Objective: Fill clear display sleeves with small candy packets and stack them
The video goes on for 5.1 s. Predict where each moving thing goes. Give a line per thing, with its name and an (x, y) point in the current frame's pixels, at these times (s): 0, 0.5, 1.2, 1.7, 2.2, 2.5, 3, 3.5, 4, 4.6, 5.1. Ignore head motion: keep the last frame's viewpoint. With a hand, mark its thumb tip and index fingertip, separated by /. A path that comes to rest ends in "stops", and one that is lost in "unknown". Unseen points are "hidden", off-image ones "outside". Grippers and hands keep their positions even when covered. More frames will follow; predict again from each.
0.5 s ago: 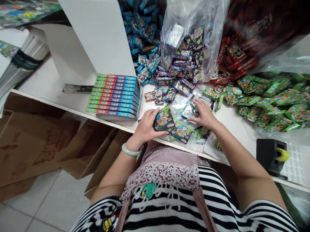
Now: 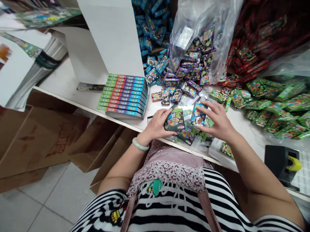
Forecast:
clear display sleeve with black and green printed card: (174, 121) (179, 124) (181, 118) (193, 121) (187, 134) (186, 134) (188, 134) (187, 135) (185, 135) (186, 132) (185, 132)
small blue candy packet: (198, 114) (195, 126) (189, 113) hidden hidden hidden hidden hidden hidden hidden hidden
left hand: (176, 135)/(173, 109) (178, 140)/(178, 113) (183, 130)/(174, 107) (185, 116)/(184, 109) (184, 132)/(182, 117) (183, 132)/(182, 116) (184, 127)/(185, 119) (186, 123)/(184, 122) (183, 125)/(183, 126) (180, 119)/(179, 118) (180, 119)/(179, 116)
right hand: (197, 125)/(194, 107) (195, 134)/(188, 121) (190, 129)/(190, 111) (199, 120)/(199, 110) (189, 126)/(187, 123) (192, 126)/(187, 122) (200, 126)/(200, 122) (196, 126)/(199, 126) (193, 127)/(196, 128) (230, 131)/(227, 129) (238, 144)/(237, 144)

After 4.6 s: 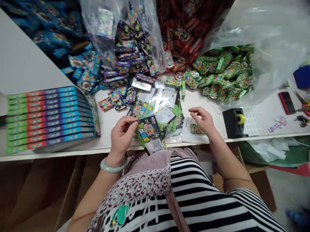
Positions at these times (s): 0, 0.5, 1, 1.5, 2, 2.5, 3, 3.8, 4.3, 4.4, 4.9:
clear display sleeve with black and green printed card: (149, 132) (148, 132) (155, 134) (150, 134) (153, 131) (106, 115) outside outside (34, 135) (35, 135) (51, 130)
left hand: (137, 122)/(136, 121) (138, 122)/(136, 119) (145, 122)/(144, 122) (144, 124)/(140, 123) (149, 127)/(144, 117) (124, 147)/(133, 143) (45, 140)/(38, 135) (48, 144)/(43, 140) (48, 144)/(42, 140) (47, 144)/(41, 140) (41, 142)/(36, 136)
right hand: (190, 114)/(187, 112) (203, 121)/(202, 121) (179, 116)/(183, 118) (142, 119)/(150, 118) (144, 118)/(148, 115) (111, 117)/(125, 123) outside outside (29, 138)/(9, 135) (29, 141)/(17, 135) (38, 145)/(28, 137)

